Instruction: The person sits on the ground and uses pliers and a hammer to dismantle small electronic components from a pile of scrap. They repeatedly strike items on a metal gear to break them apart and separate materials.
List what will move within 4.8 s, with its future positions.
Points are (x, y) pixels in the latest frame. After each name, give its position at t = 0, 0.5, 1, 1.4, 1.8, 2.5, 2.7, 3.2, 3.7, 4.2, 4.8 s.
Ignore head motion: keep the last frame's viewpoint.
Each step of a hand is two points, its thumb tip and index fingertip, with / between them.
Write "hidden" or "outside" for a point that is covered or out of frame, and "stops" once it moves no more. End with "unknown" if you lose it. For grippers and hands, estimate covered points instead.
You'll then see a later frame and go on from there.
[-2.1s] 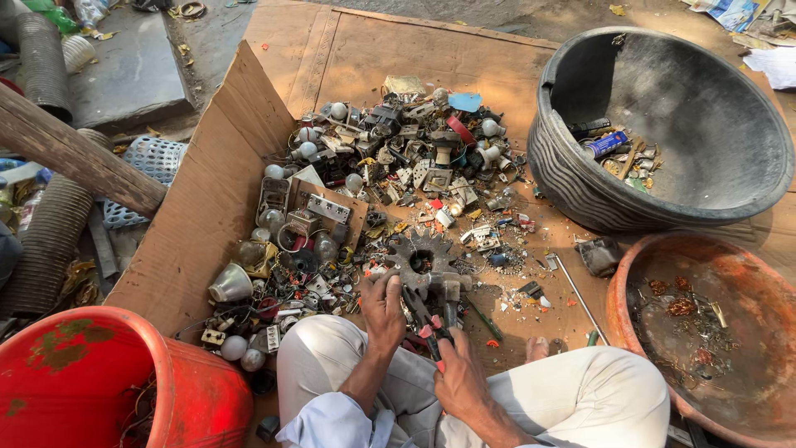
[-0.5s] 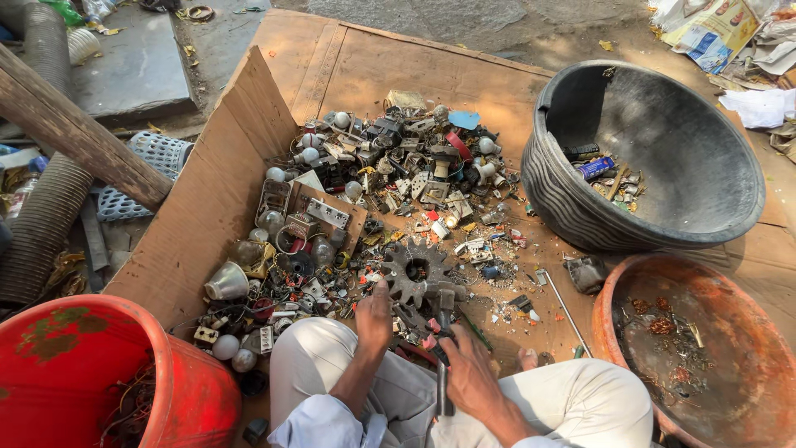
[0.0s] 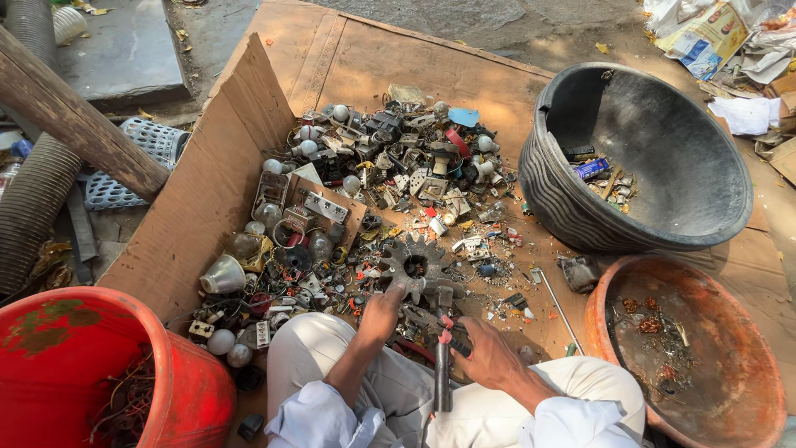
red and black handled pliers: (442, 329) (427, 309) (434, 305) (440, 362) (424, 384) (427, 311) (426, 277) (509, 319) (667, 321) (636, 300) (494, 319)
small metal scrap piece: (400, 302) (386, 291) (388, 286) hidden hidden hidden hidden hidden hidden hidden hidden
left hand: (400, 287)/(397, 311) (377, 277)/(380, 298) (383, 267)/(390, 286) (410, 304)/(402, 314) (419, 307)/(404, 318) (392, 280)/(390, 308) (370, 274)/(374, 289) (366, 271)/(373, 265) (370, 267)/(374, 297) (397, 286)/(393, 292) (390, 255)/(383, 250)
right hand: (454, 350)/(461, 318) (446, 329)/(453, 302) (442, 320)/(442, 299) (461, 413)/(442, 382) (434, 435)/(421, 417) (446, 322)/(455, 302) (452, 303)/(454, 281) (500, 375)/(489, 352) (631, 323)/(629, 315) (596, 319)/(595, 304) (511, 344)/(510, 336)

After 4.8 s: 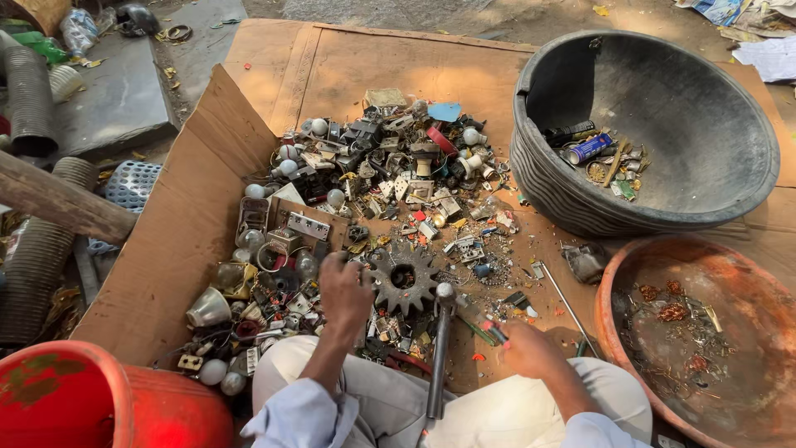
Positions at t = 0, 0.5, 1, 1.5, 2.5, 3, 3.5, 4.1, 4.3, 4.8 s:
red and black handled pliers: (485, 326) (488, 331) (487, 305) (427, 359) (417, 344) (412, 364) (426, 360) (430, 334) (429, 329) (456, 295)
small dark electrical component: hidden (393, 202) (389, 234) (391, 284) (387, 295) (388, 308) (399, 308) (394, 304) (393, 306) (385, 302)
left hand: (367, 271)/(360, 267) (399, 219)/(397, 213) (381, 221)/(386, 218) (378, 283)/(380, 277) (380, 292)/(388, 288) (366, 291)/(397, 308) (381, 288)/(407, 303) (380, 290)/(390, 321) (383, 290)/(387, 322) (378, 284)/(389, 313)
right hand: (504, 352)/(504, 342) (517, 351)/(516, 351) (506, 328)/(518, 332) (435, 400)/(419, 354) (418, 379)/(424, 361) (423, 423)/(425, 410) (432, 407)/(424, 395) (450, 370)/(450, 354) (452, 354)/(453, 348) (476, 335)/(464, 316)

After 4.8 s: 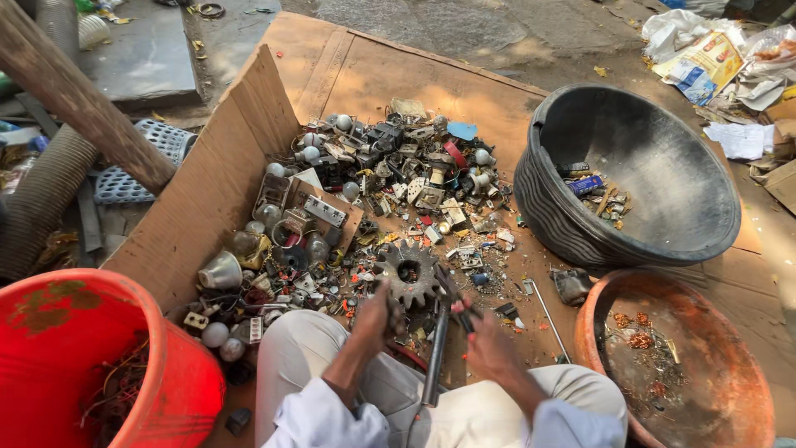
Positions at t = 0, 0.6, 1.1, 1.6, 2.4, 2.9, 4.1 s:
red and black handled pliers: (456, 302) (412, 350) (420, 356) (435, 338) (435, 337) (432, 347) (426, 325)
small dark electrical component: (392, 299) (385, 297) (376, 290) (410, 293) (410, 296) (402, 307) (392, 304)
left hand: (387, 281)/(393, 310) (383, 283)/(394, 283) (367, 280)/(380, 284) (411, 306)/(409, 281) (414, 307)/(408, 282) (403, 293)/(402, 323) (389, 290)/(403, 306)
right hand: (471, 341)/(461, 322) (431, 401)/(410, 379) (449, 399)/(426, 384) (450, 381)/(438, 367) (453, 380)/(443, 372) (457, 381)/(449, 374) (442, 349)/(440, 340)

